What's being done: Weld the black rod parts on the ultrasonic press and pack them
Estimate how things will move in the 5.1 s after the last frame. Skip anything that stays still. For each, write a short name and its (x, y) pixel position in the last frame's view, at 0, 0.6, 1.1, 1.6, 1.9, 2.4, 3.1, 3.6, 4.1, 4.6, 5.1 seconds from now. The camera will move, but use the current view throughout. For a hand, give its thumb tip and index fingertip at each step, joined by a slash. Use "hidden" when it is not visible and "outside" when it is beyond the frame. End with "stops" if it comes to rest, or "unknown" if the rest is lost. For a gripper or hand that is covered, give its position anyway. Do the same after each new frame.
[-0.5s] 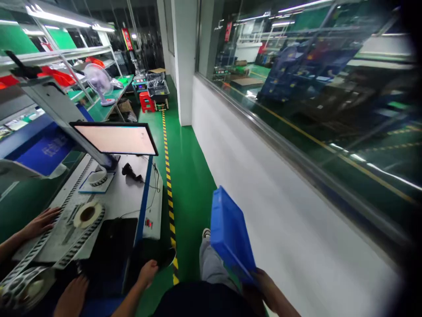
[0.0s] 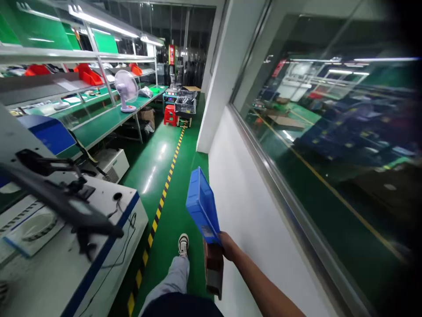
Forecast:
blue plastic tray: (203, 205) (191, 137) (176, 119) (167, 101) (165, 97) (162, 91) (157, 88) (159, 88) stops
brown plastic tray: (214, 267) (213, 139) (190, 117) (184, 101) (180, 93) (172, 88) (163, 84) stops
right hand: (212, 237)/(213, 239) (207, 145)/(207, 146) (188, 120)/(189, 121) (184, 100)/(183, 103) (180, 93)/(180, 95) (171, 89)/(171, 89) (164, 85)/(164, 85) (163, 89)/(163, 89) stops

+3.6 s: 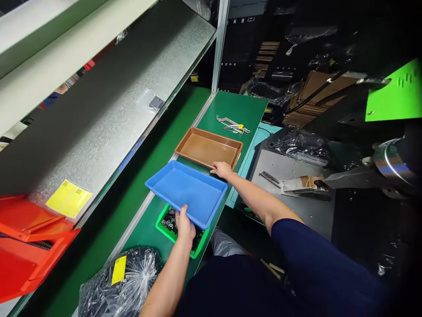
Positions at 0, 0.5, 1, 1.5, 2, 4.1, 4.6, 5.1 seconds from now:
blue plastic tray: (187, 192) (191, 184) (195, 183) (194, 184) (192, 186) (203, 191) stops
brown plastic tray: (209, 151) (210, 148) (213, 146) (211, 150) (222, 158) stops
red plastic stool: (230, 287) (230, 287) (230, 287) (230, 287) (230, 287) (230, 287) (230, 287) (232, 275)
left hand: (186, 204)/(184, 202) (199, 198)/(194, 202) (183, 249)/(173, 250) (177, 246)/(175, 246) (177, 239)/(175, 238) unknown

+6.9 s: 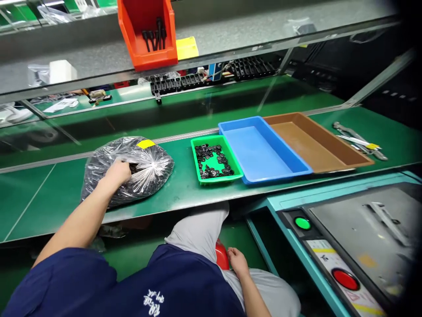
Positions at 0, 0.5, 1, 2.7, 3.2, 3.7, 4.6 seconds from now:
clear plastic bag of black parts: (128, 170) (134, 175) (136, 172) (135, 171) (134, 171) (127, 170) (117, 173)
red plastic stool: (222, 256) (210, 249) stops
left hand: (129, 170)/(128, 170) (144, 151)/(142, 150) (134, 181)/(136, 167) (133, 146)/(135, 147) (133, 139)/(135, 142) (130, 141)/(131, 142) (174, 151)/(177, 151)
right hand: (228, 249)/(225, 249) (177, 201)/(169, 203) (146, 171)/(146, 160) unknown

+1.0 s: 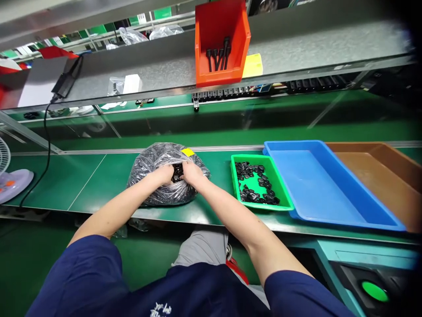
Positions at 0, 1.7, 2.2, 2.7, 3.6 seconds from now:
left hand: (171, 185)/(173, 172) (173, 150)/(173, 151) (174, 145)/(175, 148) (174, 147)/(174, 148) (220, 168)/(221, 167)

